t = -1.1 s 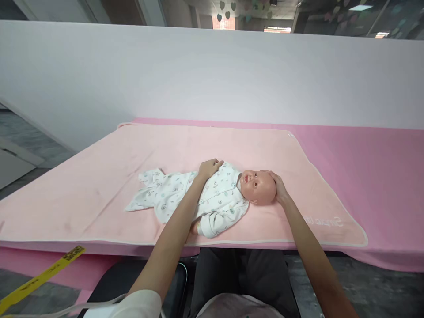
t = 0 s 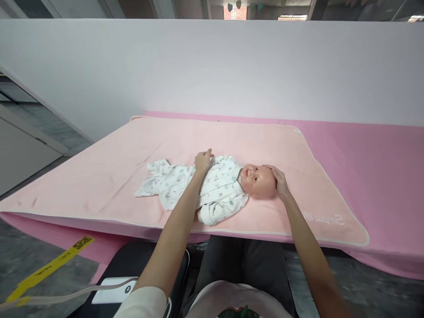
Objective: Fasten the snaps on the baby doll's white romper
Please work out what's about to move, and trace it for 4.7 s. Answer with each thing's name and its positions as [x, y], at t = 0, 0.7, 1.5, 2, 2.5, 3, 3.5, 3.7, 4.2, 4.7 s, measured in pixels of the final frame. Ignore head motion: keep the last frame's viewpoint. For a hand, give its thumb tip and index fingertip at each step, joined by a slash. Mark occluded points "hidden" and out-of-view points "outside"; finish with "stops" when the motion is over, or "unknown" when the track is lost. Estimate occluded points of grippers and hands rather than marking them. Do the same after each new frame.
left hand: [210, 150]/[213, 157] [210, 165]/[214, 158] unknown
right hand: [271, 168]/[263, 168] [271, 168]/[263, 168] [271, 168]/[263, 168] [283, 165]/[271, 158] [284, 165]/[271, 157] [290, 166]/[293, 152] [273, 171]/[262, 166] [272, 170]/[262, 167] [303, 165]/[284, 159] [270, 172]/[262, 167]

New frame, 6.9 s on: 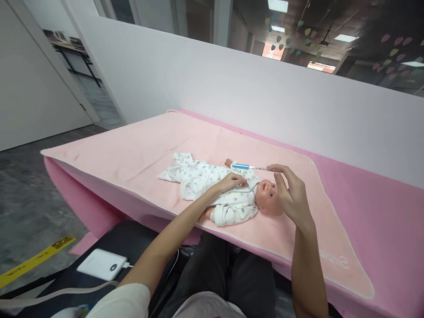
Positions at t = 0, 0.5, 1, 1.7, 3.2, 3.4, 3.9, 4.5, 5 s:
clear pen with blue cap: [252, 168] [265, 180] [272, 222] [278, 229] stops
left hand: [248, 181]/[247, 188] [251, 191]/[250, 188] [251, 193]/[253, 189] [243, 177]/[243, 176] [246, 196]/[248, 188] [246, 194]/[247, 189] [247, 189]/[246, 189] stops
right hand: [277, 173]/[267, 170] [290, 187]/[281, 181] [290, 230]/[283, 224] [248, 195]/[244, 187] [249, 193]/[244, 190] [249, 193]/[244, 189] [248, 193]/[246, 188] [249, 195]/[247, 194] [250, 196]/[246, 194]

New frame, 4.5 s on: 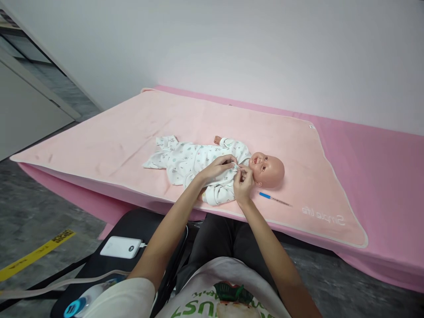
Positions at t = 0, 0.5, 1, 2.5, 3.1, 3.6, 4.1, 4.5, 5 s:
left hand: [236, 164]/[237, 166] [236, 166]/[236, 167] [236, 166]/[235, 167] [236, 162]/[237, 163] [235, 161]/[237, 163] [224, 170]/[227, 164] [219, 165]/[221, 162] [219, 164]/[223, 162] [222, 169]/[224, 164]
right hand: [240, 171]/[238, 170] [241, 172]/[237, 171] [241, 172]/[237, 171] [239, 169]/[237, 163] [237, 169]/[235, 162] [234, 169]/[228, 163] [227, 169]/[222, 165] [225, 171]/[222, 169] [227, 168]/[223, 165]

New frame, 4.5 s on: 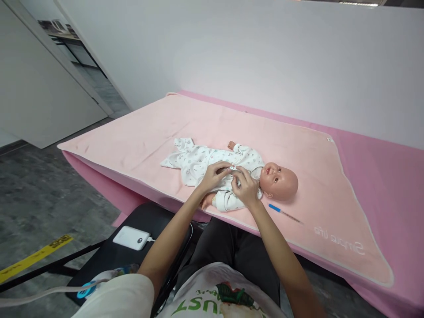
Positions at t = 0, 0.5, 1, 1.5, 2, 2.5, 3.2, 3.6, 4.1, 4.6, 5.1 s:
left hand: [232, 170]/[235, 169] [234, 176]/[236, 170] [235, 174]/[237, 169] [235, 173]/[236, 171] [234, 173]/[235, 171] [233, 172]/[235, 174] [233, 176]/[236, 172] [210, 172]/[214, 170] [209, 174]/[216, 171] [217, 177]/[221, 172] [217, 175]/[220, 174]
right hand: [236, 177]/[233, 175] [238, 175]/[235, 172] [239, 173]/[234, 170] [239, 173]/[235, 171] [239, 173]/[235, 172] [239, 173]/[235, 172] [242, 173]/[236, 171] [223, 176]/[220, 174] stops

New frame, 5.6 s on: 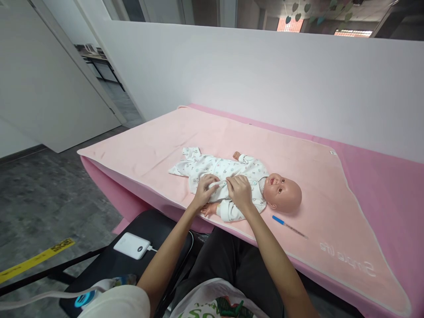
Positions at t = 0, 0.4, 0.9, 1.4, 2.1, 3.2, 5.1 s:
clear pen with blue cap: [289, 226] [289, 226] [290, 229] [289, 230] [286, 230] [301, 158] hidden
left hand: [219, 184]/[218, 188] [212, 179]/[209, 176] [221, 182]/[221, 179] stops
right hand: [228, 181]/[225, 182] [233, 181]/[228, 180] [276, 220]/[266, 215] [302, 242]/[297, 236] [272, 220]/[271, 235] [278, 156]/[278, 173] unknown

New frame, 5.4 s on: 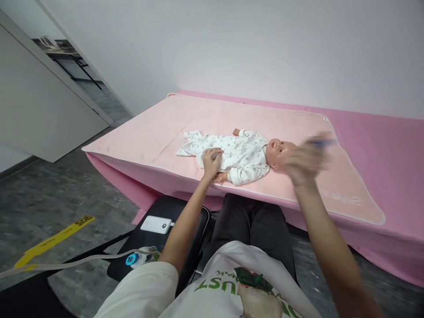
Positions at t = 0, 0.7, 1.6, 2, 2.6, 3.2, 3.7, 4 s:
clear pen with blue cap: [309, 146] [284, 181] [284, 181] [283, 178] stops
left hand: [219, 154]/[223, 154] [259, 151]/[260, 147] [258, 154]/[261, 153] [256, 152]/[260, 151] [249, 150]/[252, 147] [250, 153]/[252, 153] stops
right hand: [259, 160]/[255, 156] [286, 176]/[287, 179] [286, 176]/[299, 180] [290, 169]/[295, 174] [254, 153]/[251, 148] [255, 153]/[252, 153] [255, 154]/[252, 153] [255, 154]/[253, 150]

